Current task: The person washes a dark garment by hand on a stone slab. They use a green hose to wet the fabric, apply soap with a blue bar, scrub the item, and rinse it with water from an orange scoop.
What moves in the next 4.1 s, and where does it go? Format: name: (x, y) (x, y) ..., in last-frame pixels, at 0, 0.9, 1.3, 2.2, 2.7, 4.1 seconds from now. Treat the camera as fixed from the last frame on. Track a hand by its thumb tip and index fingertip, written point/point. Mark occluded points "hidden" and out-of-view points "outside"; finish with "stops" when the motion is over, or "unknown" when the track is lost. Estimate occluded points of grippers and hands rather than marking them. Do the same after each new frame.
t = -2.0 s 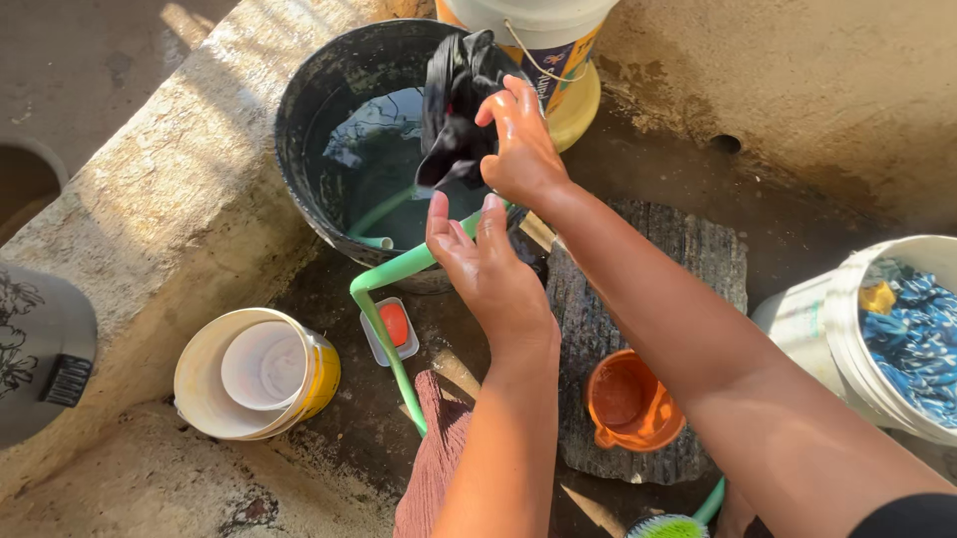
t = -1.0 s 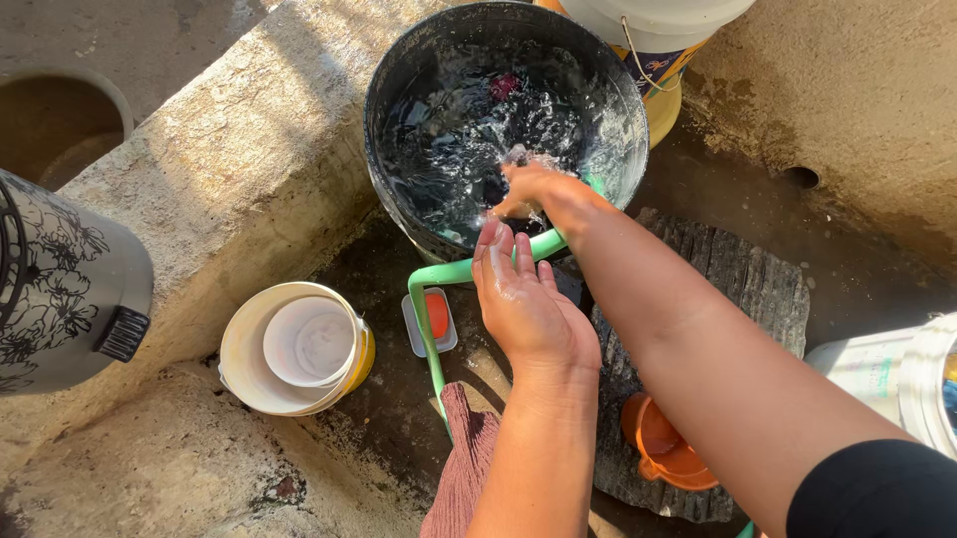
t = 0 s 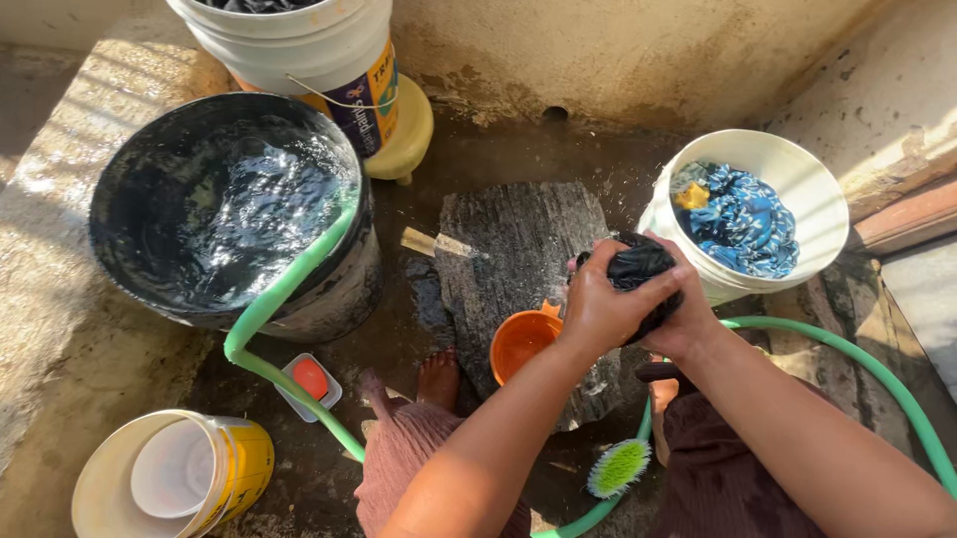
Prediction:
black garment with red band: (640, 272) (605, 272) (631, 244) (608, 282) (620, 300) (620, 236)
left hand: (682, 279)/(626, 251) (619, 318)/(608, 291) (601, 253)/(628, 250) (680, 335)/(677, 320) (671, 316)/(647, 311) (507, 229)/(495, 215)
right hand: (651, 230)/(602, 237) (581, 271)/(597, 261) (620, 225)/(644, 224) (586, 247)/(584, 262) (591, 264)/(583, 270) (769, 164)/(722, 156)

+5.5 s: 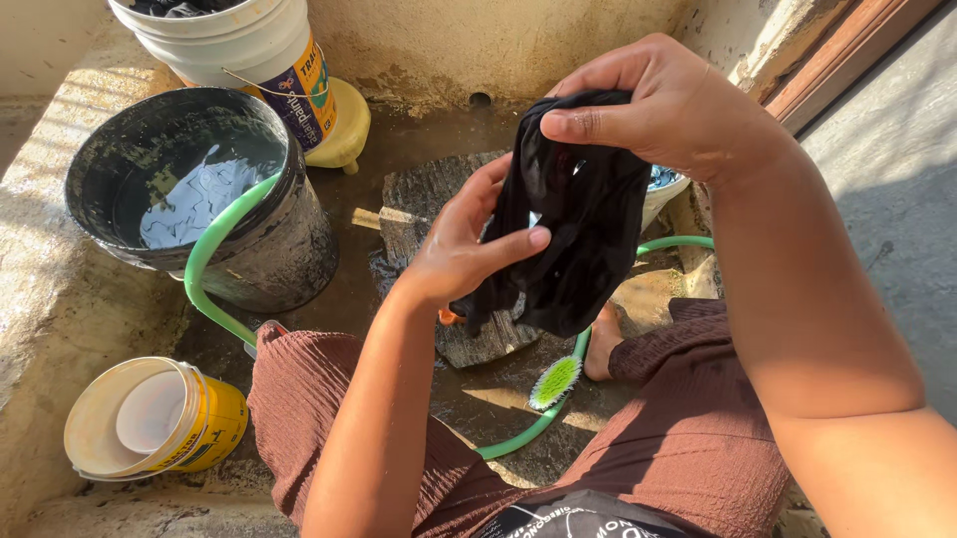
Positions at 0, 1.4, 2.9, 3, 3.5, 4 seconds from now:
black garment with red band: (571, 217) (471, 233) (523, 309) (516, 325) (518, 329) (437, 255)
left hand: (531, 238)/(511, 175) (432, 226)/(473, 220) (570, 338)/(556, 303) (554, 334)/(542, 309) (549, 343)/(533, 340) (293, 449)/(213, 452)
right hand: (562, 136)/(554, 122) (519, 188)/(500, 184) (521, 309)/(506, 290) (513, 329)/(502, 301) (517, 323)/(517, 313) (452, 219)/(432, 226)

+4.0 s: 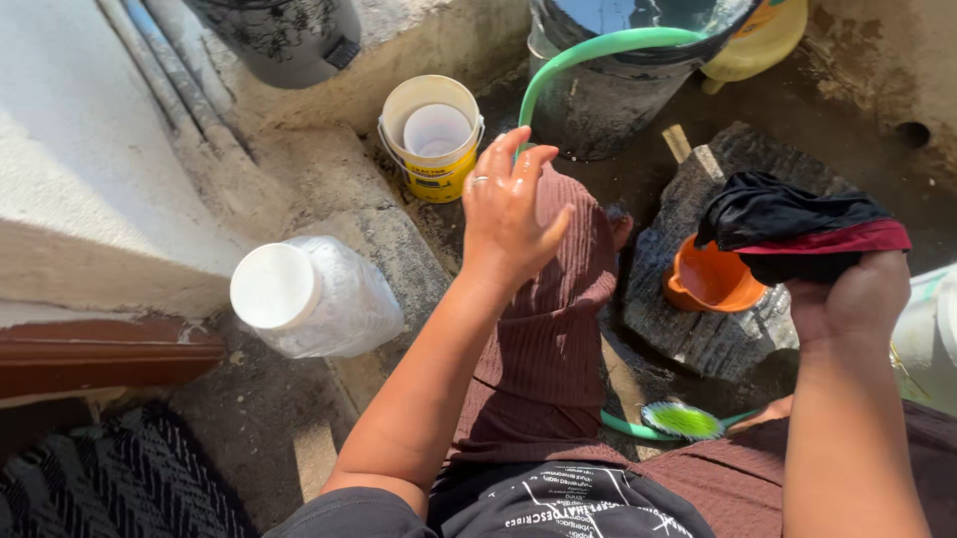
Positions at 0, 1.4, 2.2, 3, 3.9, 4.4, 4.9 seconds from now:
black garment with red band: (800, 227) (451, 243) (567, 188) (597, 209) (586, 216) (574, 219) (559, 215)
clear plastic jar with white lid: (318, 297) (120, 414) (240, 349) hidden hidden hidden hidden
small yellow bucket with white tub inside: (431, 138) (431, 138) (431, 138) (492, 251) (495, 268) stops
white soap dish with orange soap: (538, 158) (538, 158) (538, 158) (538, 158) (538, 158) (502, 162) (439, 1)
left hand: (567, 218)/(550, 161) (109, 409)/outside (486, 192)/(465, 168) (530, 242)/(516, 245) (520, 219)/(511, 220) (477, 193)/(475, 188) (430, 55)/(424, 51)
right hand: (865, 217)/(835, 203) (468, 209)/(467, 197) (599, 168)/(597, 158) (622, 193)/(621, 187) (607, 208)/(611, 199) (602, 208)/(601, 202) (583, 204)/(583, 195)

